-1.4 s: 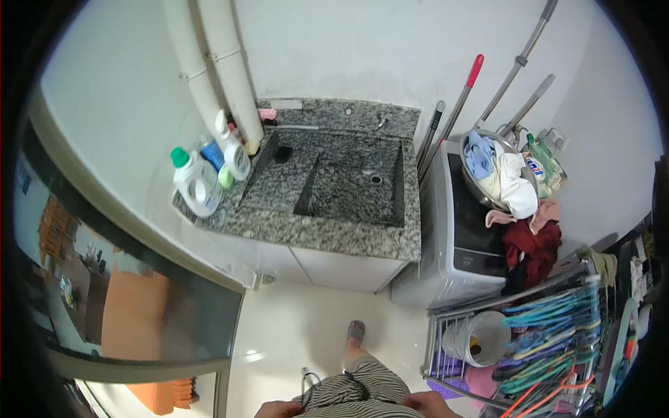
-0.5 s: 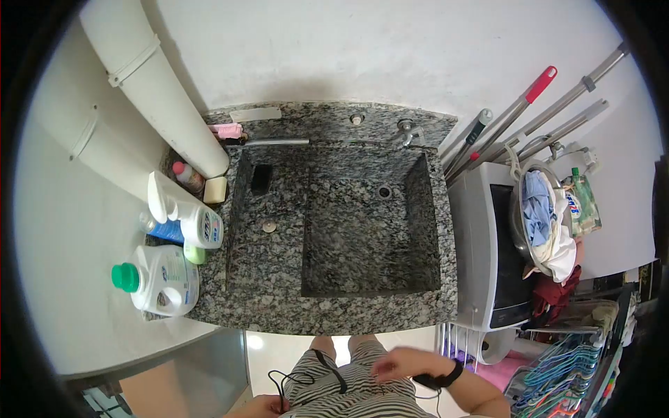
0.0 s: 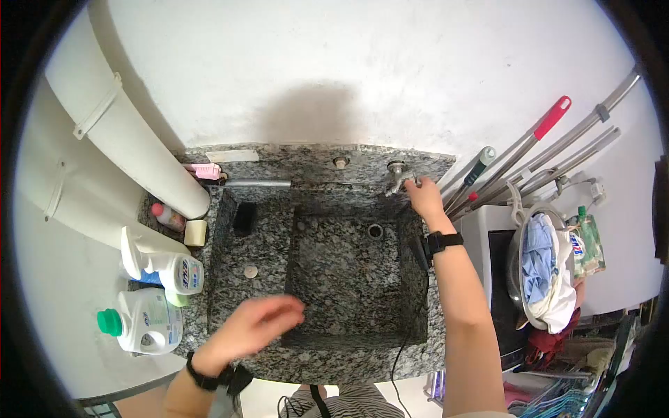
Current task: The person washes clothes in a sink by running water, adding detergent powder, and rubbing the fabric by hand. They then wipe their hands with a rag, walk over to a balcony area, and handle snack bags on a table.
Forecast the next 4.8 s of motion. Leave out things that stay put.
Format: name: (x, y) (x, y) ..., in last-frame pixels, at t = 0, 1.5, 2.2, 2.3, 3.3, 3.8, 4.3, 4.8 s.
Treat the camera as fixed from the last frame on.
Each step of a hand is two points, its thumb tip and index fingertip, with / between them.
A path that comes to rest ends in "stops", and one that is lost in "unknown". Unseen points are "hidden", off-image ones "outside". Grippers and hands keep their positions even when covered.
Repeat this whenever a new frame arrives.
left hand: (295, 319)/(298, 308) (305, 283)/(310, 280) (363, 209)/(361, 209) (357, 207)/(357, 211) (280, 363)/(234, 342) unknown
right hand: (412, 177)/(422, 175) (401, 198)/(401, 197) (420, 193)/(419, 184) (419, 193)/(417, 185) (349, 251)/(360, 234) (312, 315)/(300, 304) (350, 317)/(337, 313) (336, 293)/(325, 282)

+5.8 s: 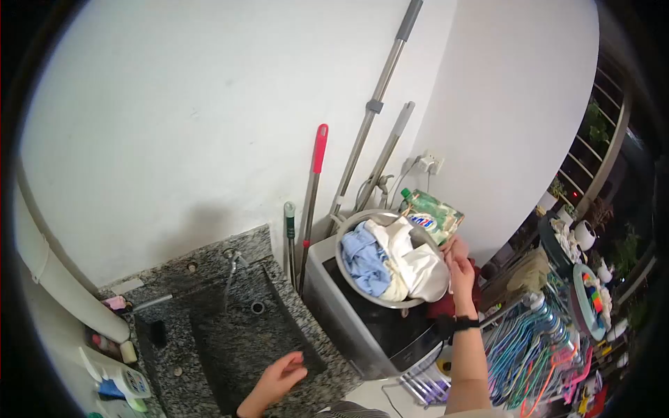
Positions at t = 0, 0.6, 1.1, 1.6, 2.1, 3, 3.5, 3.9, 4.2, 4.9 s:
stainless steel basin: (391, 259) (381, 260) (292, 318) (306, 302) (352, 267) (362, 238) stops
pink towel: (456, 249) (456, 249) (456, 249) (456, 249) (456, 249) (437, 268) (392, 315) (233, 323) (183, 324) (187, 333)
dark red garment: (447, 301) (447, 301) (447, 301) (447, 301) (447, 301) (442, 300) (394, 370) (273, 344) (229, 311) (243, 318)
light blue garment: (365, 259) (343, 263) (304, 306) (267, 343) (267, 343) (267, 343) (267, 343) (267, 343) (267, 343) (272, 355)
white garment: (418, 263) (404, 261) (281, 324) (221, 376) stops
cream garment: (395, 286) (368, 288) (304, 334) (253, 364) stops
black garment: hidden hidden hidden hidden hidden hidden hidden hidden (190, 291) (201, 308)
left hand: (302, 366)/(299, 353) (359, 303)/(356, 300) (323, 373)/(330, 369) (324, 363)/(333, 363) (336, 306)/(339, 303) (354, 276)/(351, 273) (389, 356)/(367, 321) (257, 375)/(232, 347) (207, 357)/(185, 337) (214, 406)/(176, 389)
right hand: (450, 259)/(450, 255) (433, 248)/(431, 241) (269, 291)/(274, 286) (274, 280)/(283, 275) (436, 280)/(438, 276) (445, 286)/(466, 287) (395, 346)/(398, 332) (253, 359)/(255, 329) (223, 350)/(235, 322) (262, 354)/(265, 326)

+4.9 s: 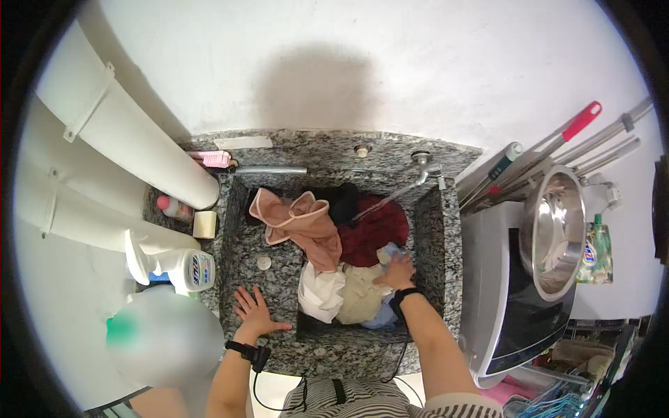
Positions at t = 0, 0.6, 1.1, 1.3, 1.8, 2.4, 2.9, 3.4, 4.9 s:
pink towel: (304, 223) (304, 223) (304, 223) (304, 223) (304, 223) (304, 223) (304, 223) (304, 223) (336, 219)
dark red garment: (373, 230) (373, 230) (373, 230) (373, 230) (373, 230) (351, 232) (312, 250) stops
white garment: (320, 292) (320, 292) (318, 311) stops
round drain plug: (263, 262) (263, 262) (263, 262) (263, 262) hidden hidden (391, 219) stops
right hand: (376, 281)/(398, 251) (333, 299)/(323, 272) (313, 324)/(303, 309) (293, 284)/(284, 274) (334, 240)/(335, 229) (341, 218)/(344, 218) (392, 223)/(396, 213) (389, 221)/(393, 216) (326, 218)/(324, 204)

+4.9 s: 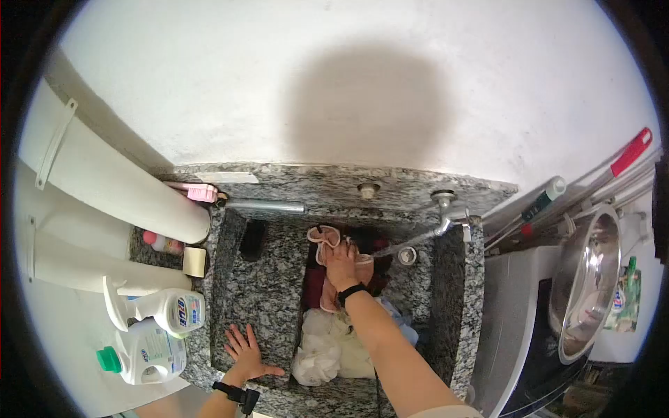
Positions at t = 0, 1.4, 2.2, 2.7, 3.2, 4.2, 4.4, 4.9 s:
light blue garment: (401, 324) (401, 324) (401, 324) (401, 324) (396, 358) (395, 302) stops
white garment: (317, 353) (317, 353) (317, 353) (317, 353) (322, 338) (383, 357) (379, 363) (374, 365)
cream garment: (355, 350) (355, 350) (355, 350) (355, 350) (363, 344) (363, 332) (380, 340) (380, 340)
left hand: (286, 371)/(243, 325) (414, 220)/(420, 226) (394, 242)/(399, 241) (355, 327)/(348, 306) (328, 357)/(330, 331) (371, 366)/(376, 352) (370, 368)/(381, 347) (402, 243)/(406, 239)
right hand: (331, 256)/(329, 240) (466, 248)/(460, 240) (424, 233)/(415, 224) (398, 293)/(405, 277) (384, 348)/(391, 323) (388, 336)/(385, 312) (409, 273)/(413, 259) (469, 240)/(471, 231)

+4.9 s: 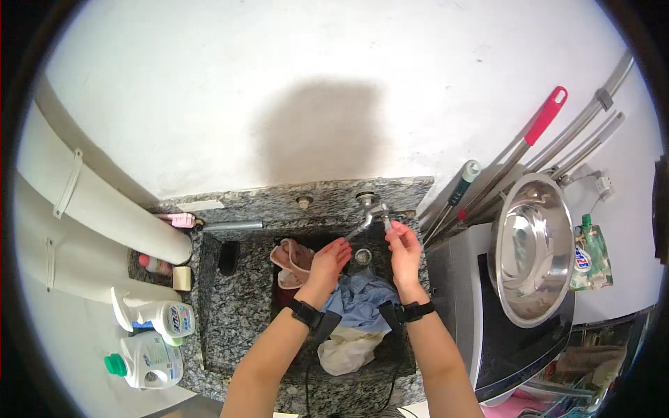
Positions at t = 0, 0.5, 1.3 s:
left hand: (338, 240)/(343, 237) (330, 239)/(335, 242) (326, 259)/(331, 264)
right hand: (389, 229)/(392, 221) (391, 224)/(393, 218) (397, 332)/(392, 331)

